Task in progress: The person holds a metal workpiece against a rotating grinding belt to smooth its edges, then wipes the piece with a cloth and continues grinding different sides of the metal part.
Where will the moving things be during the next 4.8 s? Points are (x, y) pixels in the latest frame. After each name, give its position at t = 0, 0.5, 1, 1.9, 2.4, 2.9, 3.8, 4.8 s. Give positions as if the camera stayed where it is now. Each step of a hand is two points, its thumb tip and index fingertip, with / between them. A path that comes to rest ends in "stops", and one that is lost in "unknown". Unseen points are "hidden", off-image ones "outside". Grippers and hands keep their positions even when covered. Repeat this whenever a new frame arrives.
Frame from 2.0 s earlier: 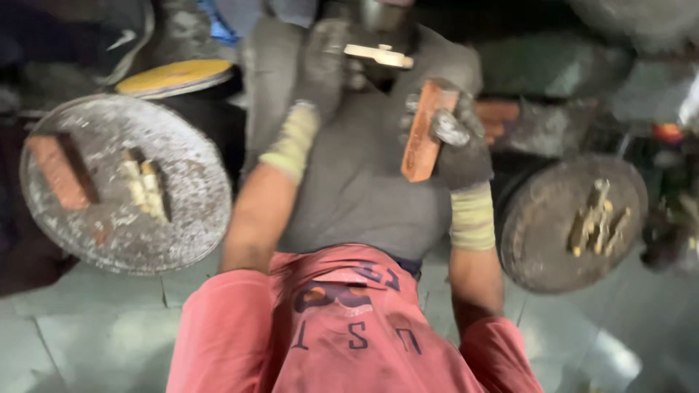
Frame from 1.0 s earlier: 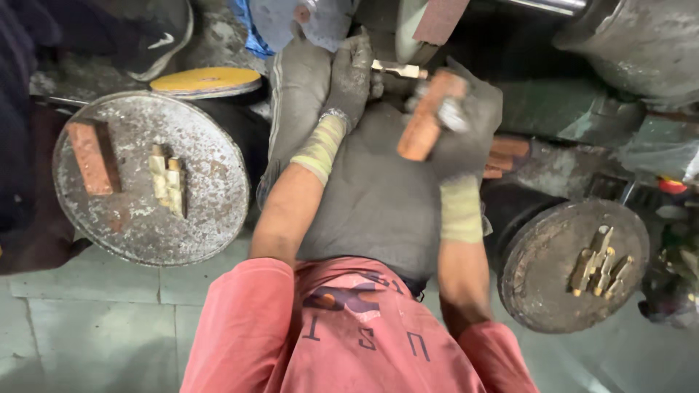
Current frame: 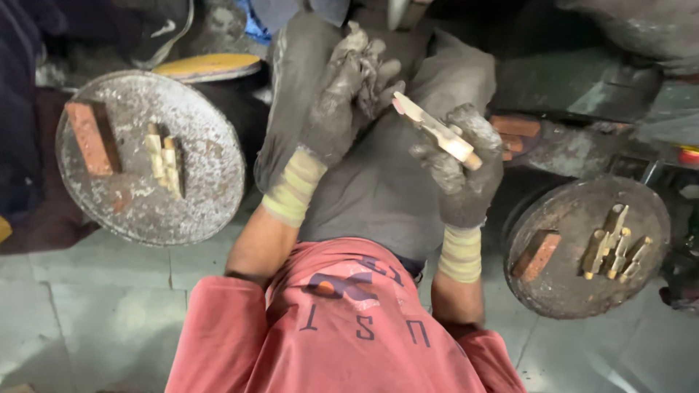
brass metal workpiece: (436, 130) (413, 123) (417, 61) (411, 61) (403, 50) (375, 45) (388, 45) (389, 100)
left hand: (353, 68)/(365, 41) (354, 72)/(378, 62) (386, 44)/(401, 46) (388, 58)/(391, 56) (358, 36)/(367, 33) (353, 48)/(356, 43) (368, 38)/(368, 39) (337, 72)/(351, 61)
right hand: (433, 152)/(460, 116) (441, 133)/(441, 114) (423, 71)/(428, 58) (402, 56)/(430, 34) (423, 70)/(415, 56) (382, 53)/(393, 39) (402, 42)/(403, 45) (411, 127)/(425, 104)

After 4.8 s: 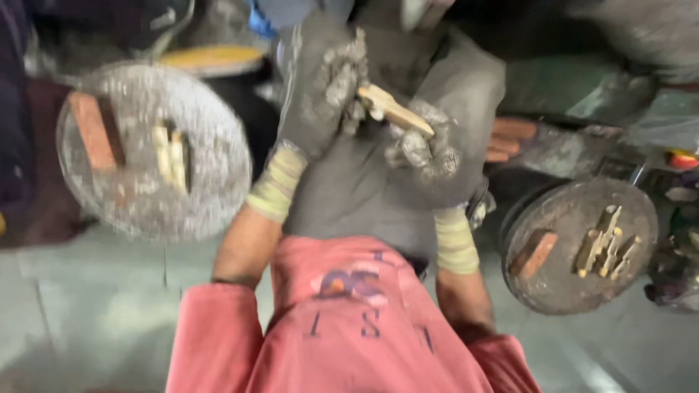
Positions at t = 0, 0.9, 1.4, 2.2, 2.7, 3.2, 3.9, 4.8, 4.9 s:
brass metal workpiece: (395, 110) (417, 65) (407, 61) (437, 110) (413, 75) (419, 62) (405, 58) (441, 130) (444, 133)
left hand: (347, 80)/(360, 70) (380, 35)/(380, 14) (382, 33)/(385, 15) (386, 73)/(392, 40) (377, 42)/(379, 25) (381, 32)/(377, 10) (381, 27)/(383, 7) (380, 100)/(382, 58) (387, 103)/(388, 54)
right hand: (415, 138)/(429, 117) (448, 64)/(442, 58) (466, 54)/(443, 49) (451, 122)/(464, 98) (447, 79)/(429, 73) (467, 59)/(434, 72) (468, 56)/(428, 70) (454, 144)/(464, 114) (459, 151)/(467, 119)

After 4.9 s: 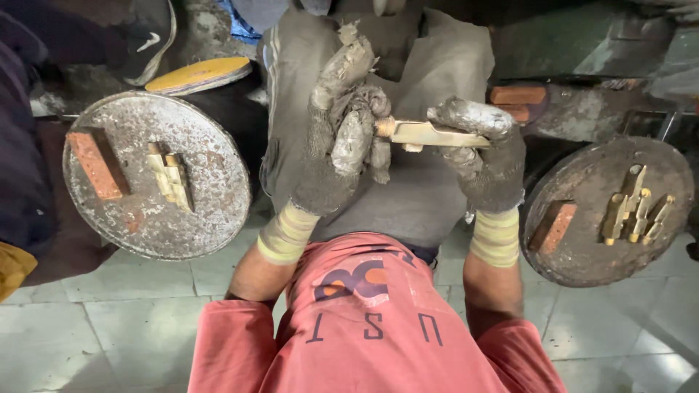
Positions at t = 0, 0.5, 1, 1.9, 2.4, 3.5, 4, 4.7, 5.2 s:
brass metal workpiece: (430, 133) (407, 76) (414, 36) (409, 34) (417, 86) (360, 31) (362, 44) (365, 34) (388, 64)
left hand: (361, 114)/(355, 60) (356, 38)/(363, 16) (370, 18)/(366, 3) (370, 10)/outside (341, 62)/(342, 26) (334, 20)/outside (335, 19)/outside (342, 3)/outside (360, 86)/(349, 47)
right hand: (450, 150)/(458, 111) (441, 75)/(437, 60) (423, 29)/(417, 30) (455, 10)/(430, 30) (431, 100)/(437, 71) (366, 40)/(358, 30) (368, 52)/(365, 46) (366, 56)/(368, 42) (386, 80)/(381, 50)

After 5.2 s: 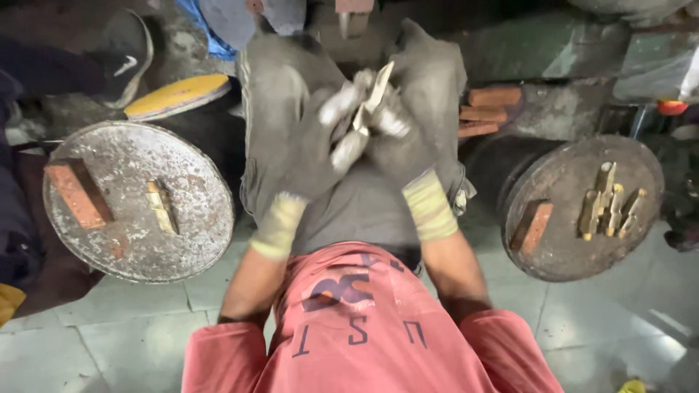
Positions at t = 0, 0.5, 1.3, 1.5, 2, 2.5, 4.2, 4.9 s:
brass metal workpiece: (372, 98) (363, 164) (350, 98) (350, 64) (351, 62) (357, 59) (393, 153) (402, 70)
reddish-brown polishing compound bar: (534, 226) (534, 226) (534, 226) (534, 226) (534, 226) (534, 226) (534, 226) (474, 142)
left hand: (345, 120)/(335, 84) (330, 151)/(343, 133) (318, 111)/(324, 93) (321, 63)/(327, 62) (326, 58)/(329, 52) (332, 57)/(333, 48) (380, 135)/(389, 130) (349, 43)/(343, 23)
right hand: (371, 112)/(367, 84) (398, 147)/(368, 131) (373, 72)/(356, 73) (365, 63)/(358, 55) (356, 62)/(351, 60) (362, 63)/(362, 56) (541, 191)/(559, 190) (478, 151)/(482, 110)

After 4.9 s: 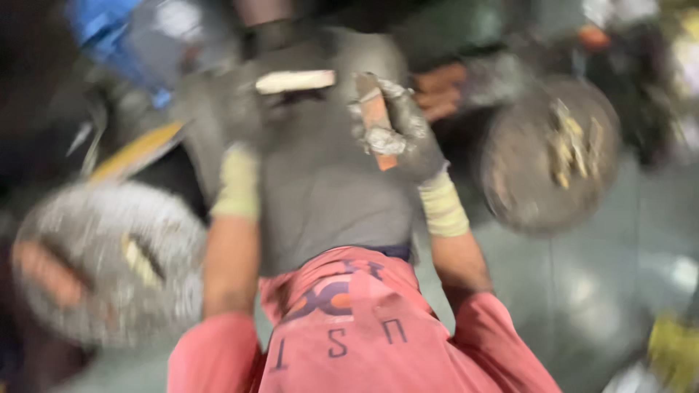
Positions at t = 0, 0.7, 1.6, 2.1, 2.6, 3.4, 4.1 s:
brass metal workpiece: (295, 81) (289, 68) (288, 105) (332, 166) (280, 119) (281, 88) (291, 90)
reddish-brown polishing compound bar: (377, 122) (276, 113) (487, 143) (486, 172) stops
left hand: (232, 76)/(220, 59) (242, 67)/(225, 50) (239, 97)/(226, 66) (278, 143)/(282, 114) (230, 115)/(223, 92) (240, 77)/(228, 59) (238, 74)/(224, 55)
right hand: (383, 130)/(373, 90) (269, 115)/(265, 96) (465, 142)/(502, 132) (363, 170)/(352, 143) (313, 133)/(306, 118) (304, 64)/(305, 54) (325, 80)/(329, 69)

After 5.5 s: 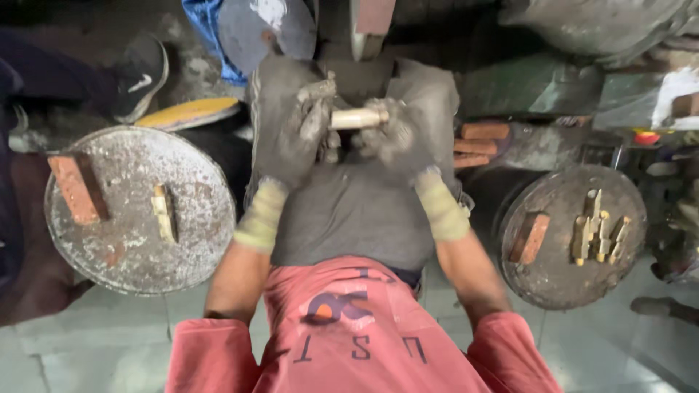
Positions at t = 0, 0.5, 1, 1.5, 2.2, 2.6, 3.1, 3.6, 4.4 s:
brass metal workpiece: (357, 118) (363, 49) (353, 52) (353, 50) (377, 51) (374, 50) (374, 51) (368, 50) (405, 138)
left hand: (323, 104)/(335, 93) (327, 24)/(339, 37) (321, 27)/(332, 42) (320, 28)/(337, 44) (343, 23)/(350, 24) (344, 26)/(350, 25) (343, 23)/(354, 29) (345, 24)/(350, 29) (399, 70)/(417, 49)
right hand: (397, 105)/(391, 98) (372, 58)/(387, 39) (369, 57)/(379, 40) (374, 55)/(388, 28) (402, 64)/(403, 44) (406, 42)/(398, 45) (430, 33)/(394, 42) (401, 39)/(391, 44) (402, 196)/(419, 174)

